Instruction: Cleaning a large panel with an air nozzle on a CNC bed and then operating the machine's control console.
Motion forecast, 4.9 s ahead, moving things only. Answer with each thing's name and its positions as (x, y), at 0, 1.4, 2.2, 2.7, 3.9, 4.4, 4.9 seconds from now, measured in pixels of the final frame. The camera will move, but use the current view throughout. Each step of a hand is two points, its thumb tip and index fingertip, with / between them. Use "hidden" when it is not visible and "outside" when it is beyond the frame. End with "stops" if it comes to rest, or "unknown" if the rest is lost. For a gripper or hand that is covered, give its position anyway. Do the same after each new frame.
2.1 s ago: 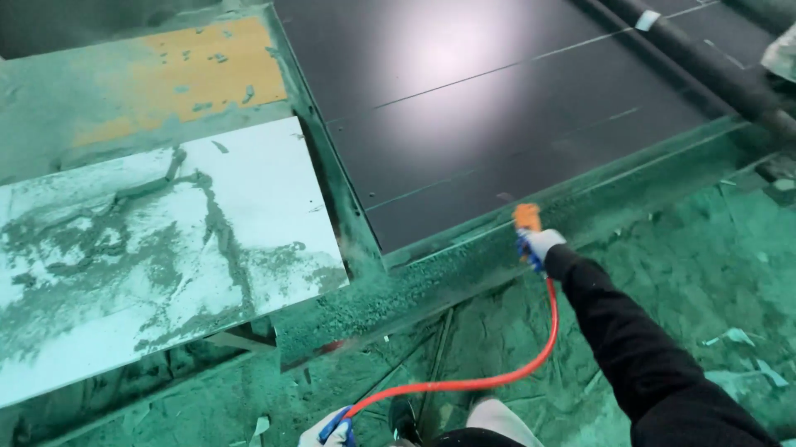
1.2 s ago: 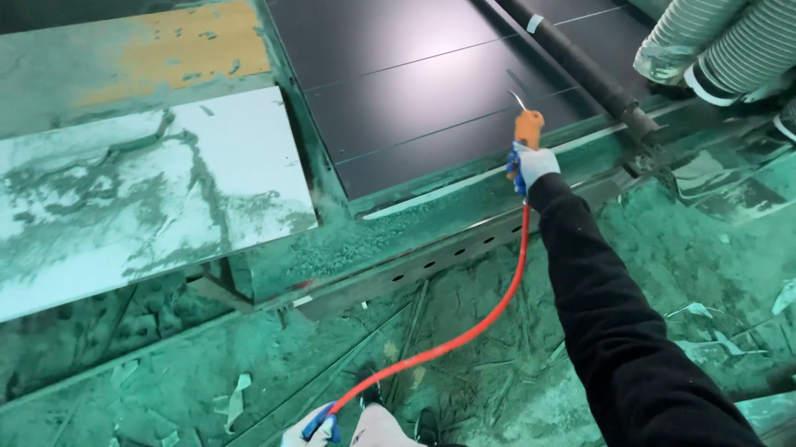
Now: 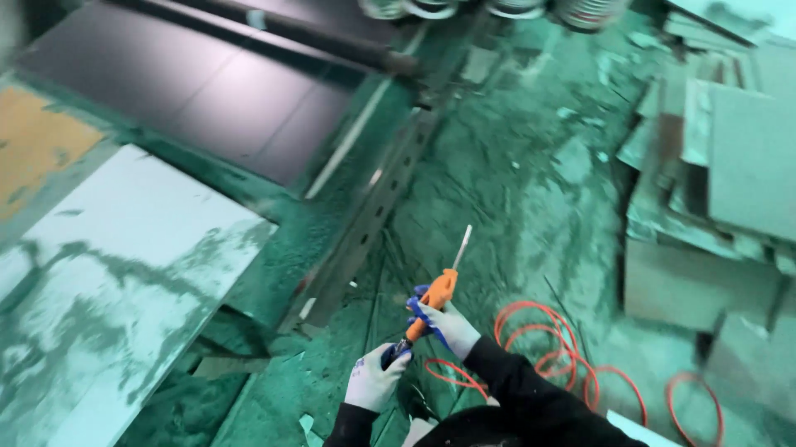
orange air blow gun: (438, 293) (580, 328) (604, 328) (602, 328) outside outside outside
red air hose: (547, 348) (648, 383) (652, 393) (649, 394) outside outside outside
left hand: (409, 354)/(403, 360) (581, 402)/(567, 387) (597, 401)/(595, 399) (595, 402)/(590, 393) outside outside outside
right hand: (414, 302)/(417, 292) (557, 340)/(560, 337) (576, 333)/(575, 333) (576, 335)/(575, 335) outside outside outside

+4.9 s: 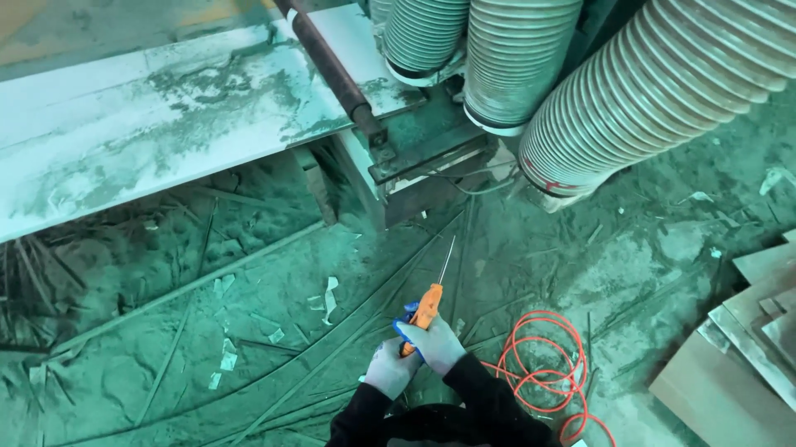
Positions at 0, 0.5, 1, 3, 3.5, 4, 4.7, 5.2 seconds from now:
orange air blow gun: (427, 305) (427, 305) (373, 314) hidden hidden hidden hidden hidden
left hand: (423, 352)/(421, 353) (423, 349)/(419, 356) (376, 345)/(374, 341) unknown
right hand: (397, 324)/(404, 313) (397, 319)/(404, 311) (376, 341)/(376, 320) outside outside outside outside outside

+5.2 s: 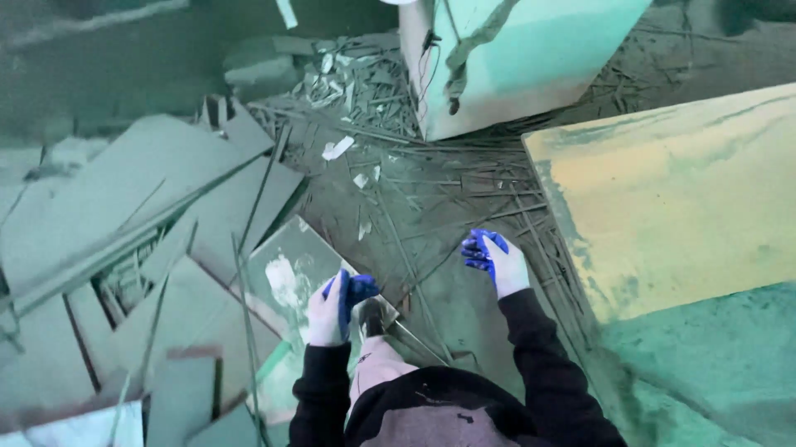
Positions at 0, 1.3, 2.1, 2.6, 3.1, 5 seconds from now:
left hand: (349, 271)/(360, 283) outside/(653, 10) outside outside outside outside
right hand: (484, 236)/(476, 232) (651, 89)/(646, 92) outside outside outside outside

